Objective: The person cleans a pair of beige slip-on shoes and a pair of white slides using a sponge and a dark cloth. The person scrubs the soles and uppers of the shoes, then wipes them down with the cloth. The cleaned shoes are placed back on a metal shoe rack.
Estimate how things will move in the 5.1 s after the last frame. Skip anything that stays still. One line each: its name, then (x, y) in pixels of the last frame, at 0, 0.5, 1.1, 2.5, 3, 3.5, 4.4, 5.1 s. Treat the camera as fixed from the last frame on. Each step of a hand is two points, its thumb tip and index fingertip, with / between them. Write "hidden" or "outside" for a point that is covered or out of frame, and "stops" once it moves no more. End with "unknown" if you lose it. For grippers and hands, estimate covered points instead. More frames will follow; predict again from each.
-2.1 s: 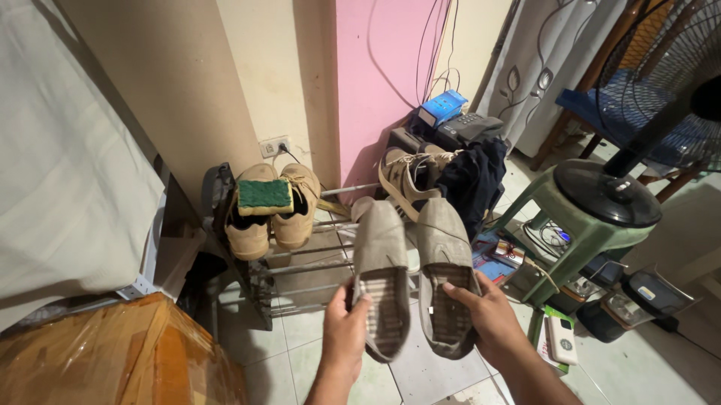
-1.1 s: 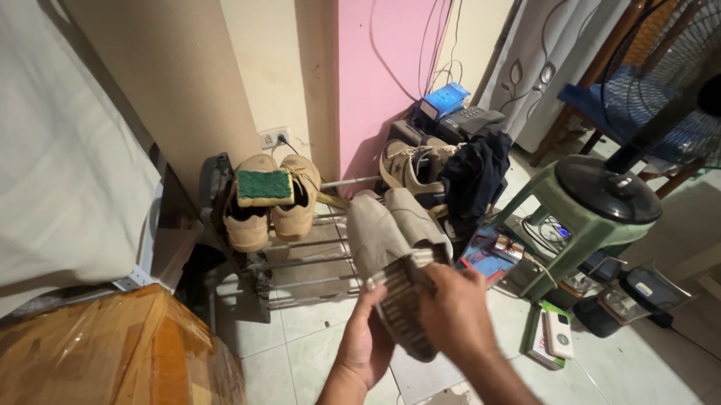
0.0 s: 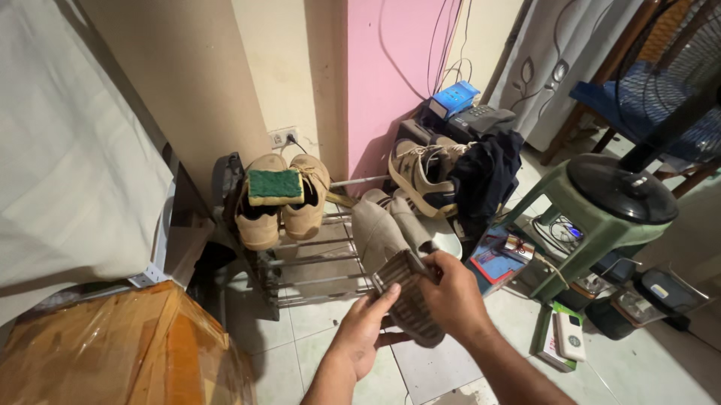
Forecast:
beige slip-on shoe: (392, 270) (378, 278) (345, 251) (321, 255) (317, 250) (307, 255) (308, 248) (298, 255)
beige slip-on shoe: (416, 236) (394, 249) (363, 228) (345, 223) (344, 233) (346, 225) (338, 224) hidden
tan lace-up sneaker: (260, 207) (260, 207) (260, 207) (260, 207) (260, 207) (260, 207) (260, 207) (258, 184)
left hand: (394, 286)/(405, 292) (355, 276)/(340, 262) (304, 252)/(298, 232) (285, 236)/(281, 230) (321, 282)/(325, 271) (304, 268)/(306, 257) (305, 264)/(305, 247) (271, 221)/(251, 182)
right hand: (422, 278)/(425, 263) (399, 277)/(401, 269) (359, 244)/(364, 241) (331, 247)/(334, 238) (340, 269)/(345, 249) (356, 260)/(344, 252) (347, 261)/(343, 241) (287, 221)/(315, 187)

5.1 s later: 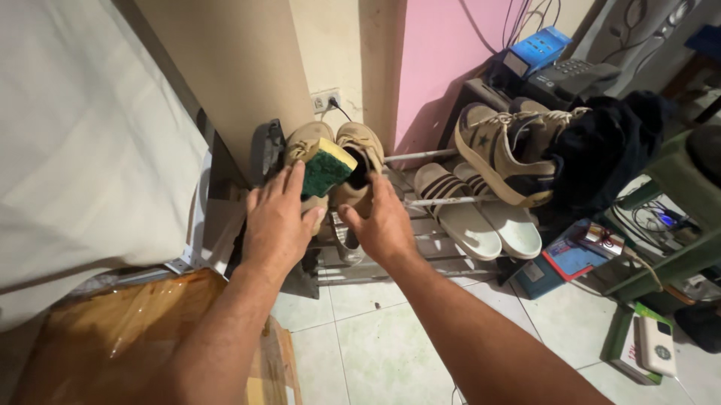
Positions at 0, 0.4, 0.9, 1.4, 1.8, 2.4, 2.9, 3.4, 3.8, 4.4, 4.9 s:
green and yellow sponge: (328, 168) (319, 169) (325, 170) (323, 188) (324, 187) (305, 189) (317, 188) stops
white slide with black stripes: (457, 211) (457, 211) (457, 211) (457, 211) (457, 211) (457, 211) (457, 211) (457, 211) (457, 211) (456, 215) (468, 269)
left hand: (320, 209)/(298, 162) (320, 206)/(294, 163) (308, 187)/(299, 162) (312, 198)/(304, 175) (327, 200)/(310, 173) (309, 211)/(288, 200) (295, 209)/(281, 197) (402, 226)/(391, 197) (417, 234)/(409, 208) (436, 261)/(430, 240) (448, 277)/(406, 251)
right hand: (339, 209)/(371, 168) (345, 217)/(370, 186) (356, 228)/(377, 183) (393, 230)/(414, 194) (426, 234)/(437, 214) (434, 240)/(438, 227) (443, 238)/(446, 225) (474, 243)/(475, 233) (493, 253)/(491, 269) (462, 257)/(456, 260) (466, 329)/(463, 321)

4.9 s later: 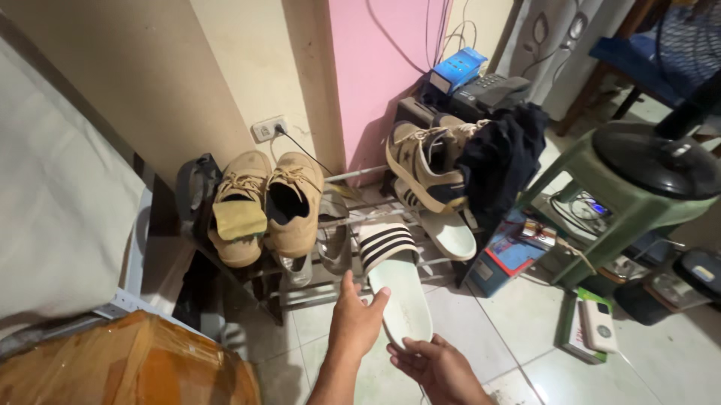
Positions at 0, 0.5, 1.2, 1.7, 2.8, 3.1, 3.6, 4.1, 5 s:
white slide with black stripes: (397, 282) (405, 302) (400, 294) (402, 271) (487, 294) (472, 294) (480, 300) (445, 296) (469, 278)
dark navy cloth: (502, 160) (502, 160) (502, 160) (501, 156) (524, 271) (490, 297) (496, 292) (479, 301) (508, 275)
left hand: (386, 291)/(347, 271) (386, 296)/(365, 283) (381, 291)/(376, 269) (381, 276)/(368, 255) (437, 280)/(466, 281) (423, 277)/(442, 272) (436, 281)/(460, 281) (418, 281)/(442, 283) (436, 295)/(418, 271)
right hand: (409, 340)/(409, 332) (421, 368)/(418, 352) (503, 180)/(528, 170) (499, 161)/(551, 137) (556, 267)/(543, 252) (505, 294)/(489, 280) (512, 278)/(473, 270) (498, 287)/(476, 273) (492, 296)/(517, 250)

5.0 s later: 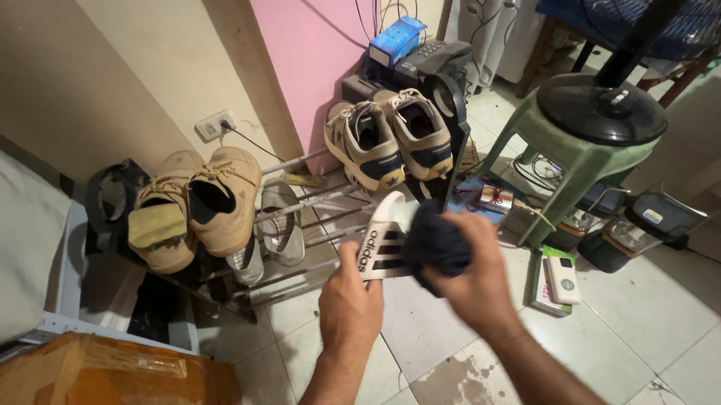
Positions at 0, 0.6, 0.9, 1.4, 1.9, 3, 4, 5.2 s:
white slide with black stripes: (384, 253) (386, 284) (399, 280) (397, 288) (400, 272) (391, 269) (393, 270) (382, 288)
dark navy cloth: (435, 245) (406, 262) (431, 248) (432, 250) (435, 246) (435, 246) (441, 239) (423, 254)
left hand: (376, 275)/(357, 252) (383, 283)/(377, 256) (393, 280)/(385, 250) (396, 284)/(386, 258) (390, 289)/(382, 247) (371, 279)/(351, 233) (371, 275)/(356, 233) (357, 266)/(348, 235)
right hand: (424, 269)/(443, 218) (413, 285)/(398, 251) (429, 276)/(411, 242) (441, 280)/(419, 240) (436, 273)/(414, 239) (431, 272)/(415, 236) (439, 267)/(424, 230) (430, 279)/(414, 243)

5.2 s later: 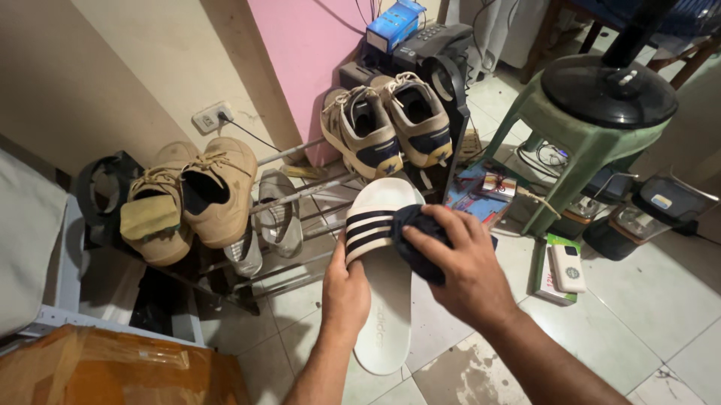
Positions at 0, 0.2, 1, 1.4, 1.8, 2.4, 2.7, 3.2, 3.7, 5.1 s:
white slide with black stripes: (381, 276) (382, 273) (382, 283) (385, 275) (377, 283) (377, 278) (380, 277) (371, 276) (343, 308) (342, 309)
dark navy cloth: (421, 240) (439, 229) (422, 241) (422, 241) (430, 233) (415, 257) (433, 236) (417, 232) (380, 240) (400, 208)
left hand: (356, 253)/(347, 222) (357, 259)/(356, 232) (370, 257)/(354, 243) (405, 276)/(362, 239) (393, 277)/(376, 244) (394, 277)/(374, 242) (396, 278)/(377, 248) (381, 270)/(375, 248) (353, 293)/(359, 291) (355, 304)/(360, 298)
right hand: (429, 265)/(411, 229) (436, 254)/(424, 215) (426, 272)/(414, 227) (425, 273)/(410, 231) (438, 263)/(410, 229) (424, 277)/(396, 253) (442, 264)/(417, 231) (437, 270)/(400, 225) (363, 261)/(385, 191) (383, 234)/(409, 169)

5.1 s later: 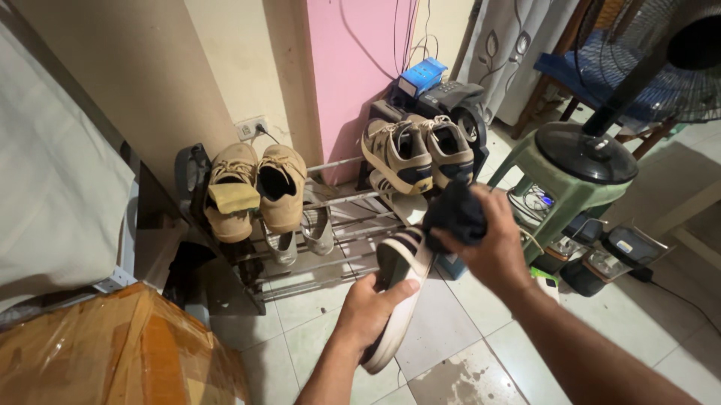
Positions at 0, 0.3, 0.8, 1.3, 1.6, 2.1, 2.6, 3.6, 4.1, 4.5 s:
white slide with black stripes: (398, 292) (399, 297) (401, 292) (401, 291) (406, 280) (401, 294) (381, 295) (349, 302) (349, 286) (339, 297)
dark navy cloth: (454, 216) (451, 234) (457, 229) (459, 230) (471, 233) (464, 270) (453, 244) (434, 232) (437, 227) (400, 246)
left hand: (414, 286)/(409, 287) (415, 288)/(410, 286) (419, 288)/(412, 286) (419, 288)/(409, 279) (418, 290)/(379, 255) (382, 260)/(388, 253) (391, 273)/(383, 270) (391, 277)/(381, 261) (378, 266)/(371, 251) (374, 264)/(368, 251)
right hand: (437, 235)/(464, 188) (436, 254)/(460, 204) (441, 250)/(468, 201) (441, 247)/(470, 202) (466, 221)/(476, 206) (456, 256)/(460, 243) (436, 262)/(461, 221) (420, 242)/(440, 201) (423, 235)/(446, 196) (392, 265)/(406, 219)

